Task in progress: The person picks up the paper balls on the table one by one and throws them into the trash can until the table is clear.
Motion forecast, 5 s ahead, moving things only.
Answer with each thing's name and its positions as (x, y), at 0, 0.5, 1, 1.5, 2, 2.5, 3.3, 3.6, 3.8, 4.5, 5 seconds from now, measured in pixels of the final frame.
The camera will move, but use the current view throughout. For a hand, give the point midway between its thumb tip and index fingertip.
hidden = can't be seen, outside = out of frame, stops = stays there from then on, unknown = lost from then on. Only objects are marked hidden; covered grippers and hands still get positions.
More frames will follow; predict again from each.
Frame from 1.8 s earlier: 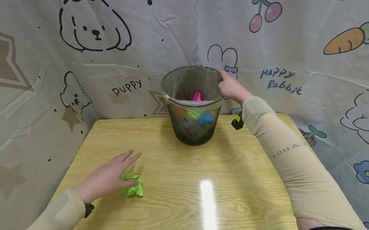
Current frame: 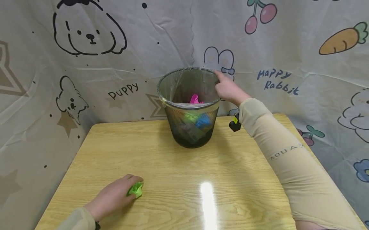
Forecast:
crumpled green paper ball: (135, 190) (135, 190) (135, 188) (128, 157) (124, 114) (137, 83) (171, 74) (177, 77) (179, 80) (182, 83) (186, 100)
left hand: (139, 186) (138, 188) (137, 186) (132, 157) (128, 115) (140, 85) (172, 75) (177, 78) (179, 80) (182, 78) unknown

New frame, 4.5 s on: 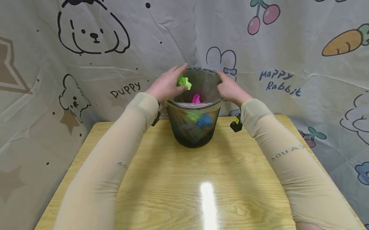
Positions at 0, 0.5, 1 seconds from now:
crumpled green paper ball: (184, 82) (188, 100) (188, 100)

